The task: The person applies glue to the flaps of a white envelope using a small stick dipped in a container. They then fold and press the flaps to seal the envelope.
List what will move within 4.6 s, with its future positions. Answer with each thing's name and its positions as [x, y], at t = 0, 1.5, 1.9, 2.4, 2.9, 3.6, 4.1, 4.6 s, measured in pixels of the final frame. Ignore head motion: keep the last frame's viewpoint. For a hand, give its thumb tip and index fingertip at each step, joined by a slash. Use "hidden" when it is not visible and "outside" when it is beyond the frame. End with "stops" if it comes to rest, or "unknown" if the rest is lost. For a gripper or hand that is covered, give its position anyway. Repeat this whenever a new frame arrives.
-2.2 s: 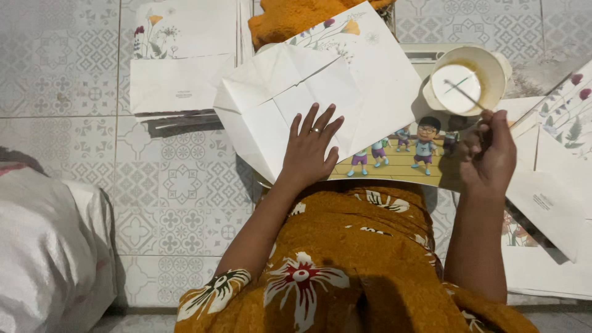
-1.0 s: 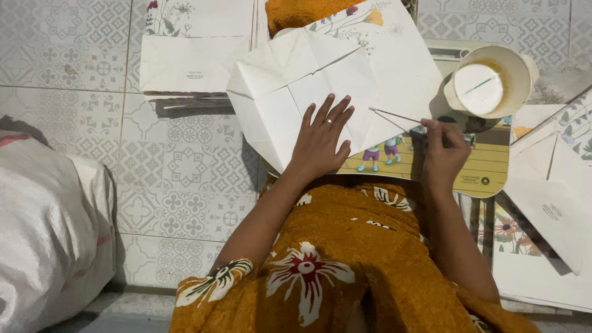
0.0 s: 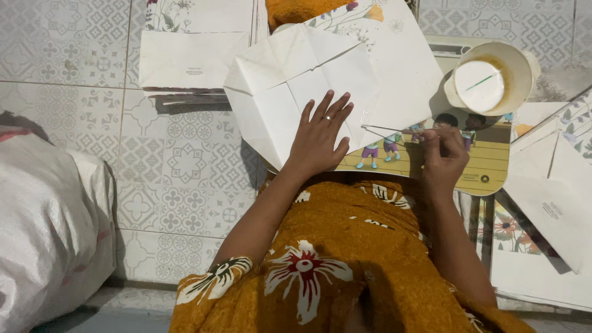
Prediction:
thin wooden glue stick: [395, 130] [533, 83] [532, 82] [522, 87] [529, 87] [394, 130] [392, 131] [392, 138]
right hand: [429, 128]/[424, 135] [576, 109]/[550, 107] [571, 111]/[548, 108] [560, 113]/[538, 113] [560, 112]/[543, 111] [426, 127]/[422, 143] [423, 130]/[419, 140] [421, 133]/[419, 139]

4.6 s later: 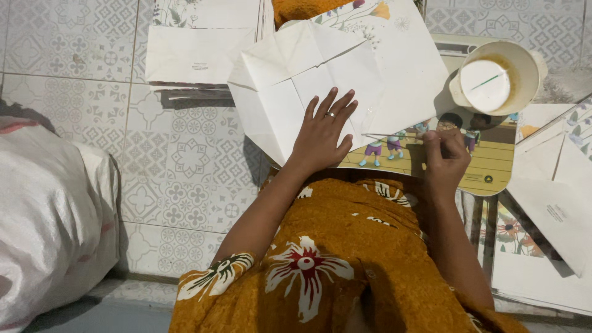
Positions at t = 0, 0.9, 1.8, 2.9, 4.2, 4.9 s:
white floral paper envelope: [339, 74] [340, 74] [333, 89] [317, 97] [353, 83] [349, 88]
thin wooden glue stick: [396, 136] [403, 124] [415, 124] [513, 88] [527, 89] [426, 96]
left hand: [348, 140]/[355, 103] [348, 141]/[356, 104] [324, 142]/[343, 113] [306, 99]/[337, 71] [372, 140]/[373, 112] [375, 156]/[374, 121]
right hand: [426, 131]/[423, 137] [434, 121]/[429, 127] [455, 128]/[445, 131] [550, 103]/[541, 99] [561, 114]/[544, 113] [458, 108]/[449, 109]

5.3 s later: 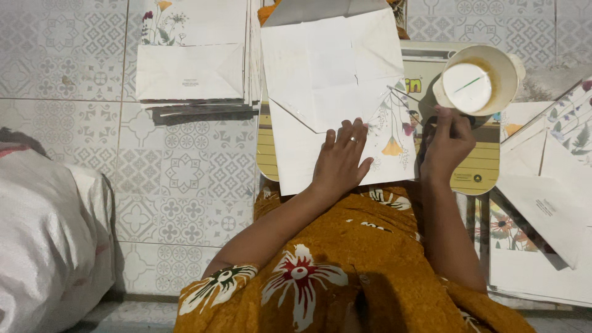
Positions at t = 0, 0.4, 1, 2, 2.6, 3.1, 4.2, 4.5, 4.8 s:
thin wooden glue stick: [413, 98] [413, 99] [406, 109] [488, 90] [508, 81] [400, 120] [395, 126] [400, 118] [412, 107]
right hand: [442, 108]/[436, 110] [443, 109]/[438, 108] [436, 114]/[431, 117] [520, 102]/[511, 98] [541, 106]/[521, 105] [438, 122]/[431, 126] [425, 128]/[422, 130] [430, 124]/[426, 125] [439, 116]/[435, 116]

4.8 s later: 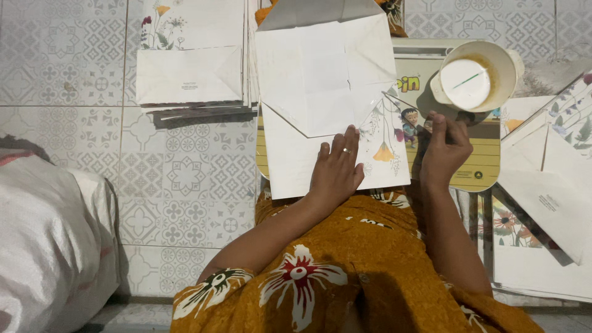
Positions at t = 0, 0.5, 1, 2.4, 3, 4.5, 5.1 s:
thin wooden glue stick: [409, 105] [412, 102] [410, 103] [486, 87] [459, 96] [404, 114] [464, 100]
right hand: [437, 114]/[433, 113] [439, 113]/[435, 112] [438, 112]/[433, 112] [521, 110]/[510, 103] [501, 115]/[486, 114] [433, 119]/[427, 122] [496, 124]/[486, 123]

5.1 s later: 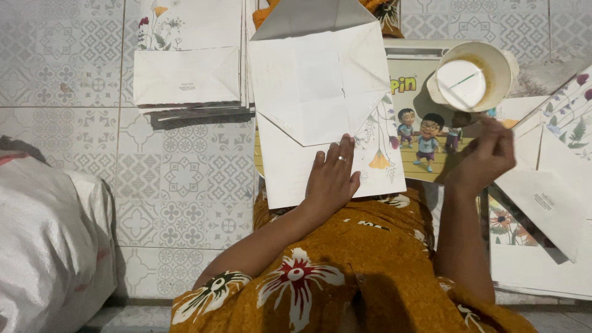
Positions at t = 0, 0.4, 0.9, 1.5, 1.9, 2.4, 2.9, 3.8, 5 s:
thin wooden glue stick: [460, 100] [483, 93] stops
left hand: [358, 172]/[351, 138] [348, 174]/[351, 155] [279, 144]/[254, 90] [282, 128]/[262, 86] [277, 106]/[258, 76] [283, 98]/[295, 88] [333, 113]/[350, 91] [345, 108]/[352, 87] [351, 106]/[356, 76]
right hand: [492, 124]/[481, 123] [519, 107]/[541, 97] [363, 139]/[368, 87] [364, 123]/[369, 73] [359, 93]/[375, 52] [356, 90]/[375, 49] [363, 100]/[386, 63] [358, 99]/[363, 74] [352, 87]/[351, 63]

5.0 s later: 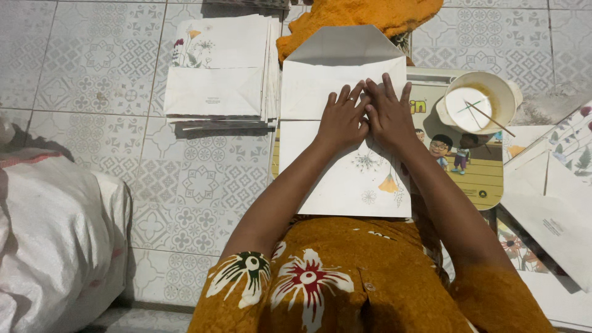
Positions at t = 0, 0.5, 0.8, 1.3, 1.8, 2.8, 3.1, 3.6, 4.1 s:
white floral paper envelope: [344, 128] [344, 129] [343, 128] [343, 128] [343, 128] [342, 128] [342, 127] [339, 130] [327, 115]
left hand: [365, 124]/[370, 96] [343, 140]/[322, 115] [342, 147]/[320, 121] [345, 146]/[321, 122] [343, 146]/[320, 122] [337, 150]/[309, 148] [340, 148]/[310, 121] [335, 147]/[323, 116] [325, 107]/[320, 95]
right hand: [366, 105]/[366, 84] [364, 104]/[363, 85] [311, 119]/[300, 104] [319, 99]/[313, 93] [321, 97]/[314, 91] [312, 102]/[305, 95] [302, 117]/[290, 111] [323, 117]/[317, 99] [372, 111]/[366, 98]

